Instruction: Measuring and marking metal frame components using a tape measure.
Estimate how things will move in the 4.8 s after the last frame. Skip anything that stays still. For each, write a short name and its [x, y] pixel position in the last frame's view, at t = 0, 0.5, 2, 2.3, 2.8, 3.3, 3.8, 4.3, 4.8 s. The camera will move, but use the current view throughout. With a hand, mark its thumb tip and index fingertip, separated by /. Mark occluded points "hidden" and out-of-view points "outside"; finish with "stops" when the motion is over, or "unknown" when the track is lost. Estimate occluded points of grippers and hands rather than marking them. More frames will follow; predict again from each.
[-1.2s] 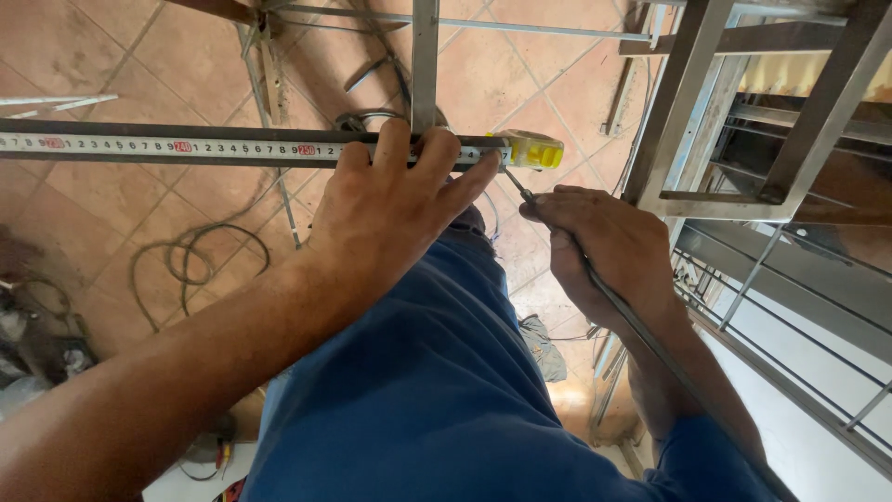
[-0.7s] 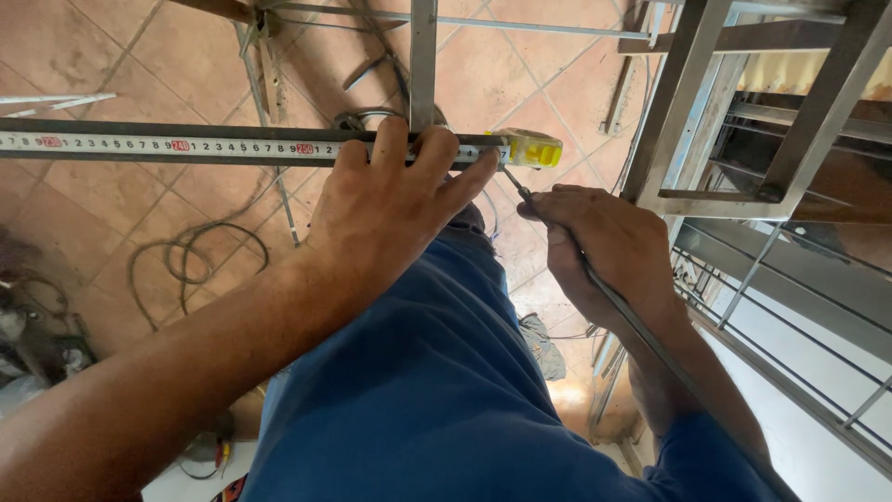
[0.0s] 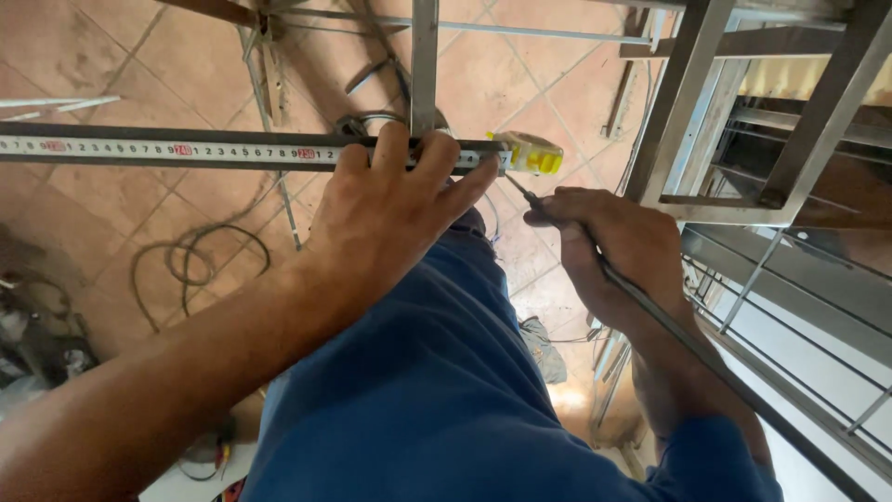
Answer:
long pointed metal scribing rod: [683, 335] [682, 331] [656, 367] [424, 241] [458, 166] [427, 109] [493, 104] [62, 139] outside
white and yellow tape measure: [258, 152] [258, 153] [238, 160] [122, 162] outside outside outside outside outside
left hand: [438, 178]/[490, 153] [442, 178]/[491, 153] [434, 189]/[480, 152] [412, 192]/[431, 170] [257, 208]/[266, 196] outside outside outside outside
right hand: [573, 221]/[537, 214] [569, 218]/[537, 210] [549, 231]/[515, 218] [495, 224]/[480, 212] [471, 216]/[475, 150] [442, 199]/[452, 177] [496, 202]/[501, 170] [49, 188]/[111, 152] outside

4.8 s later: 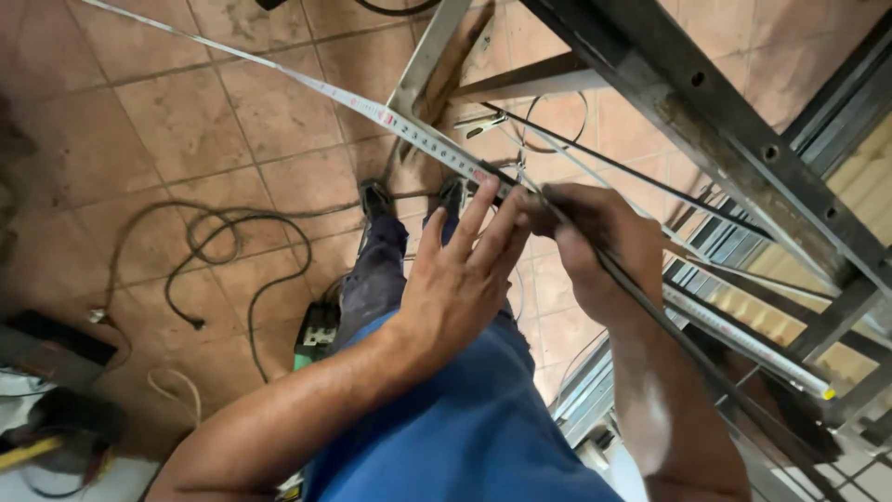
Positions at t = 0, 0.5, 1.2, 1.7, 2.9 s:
long pointed metal scribing rod: [655, 310] [646, 210] [653, 217] [649, 218] [795, 415]
white and yellow tape measure: [481, 174] [475, 174] [475, 177] [474, 180] [569, 240]
left hand: [502, 253]/[531, 213] [500, 243]/[531, 205] [502, 244]/[529, 207] [505, 243]/[528, 212] [543, 217]/[527, 227]
right hand: [557, 220]/[548, 196] [532, 175]/[523, 169] [517, 169]/[511, 168] [515, 170]/[512, 167] [735, 261]/[679, 247]

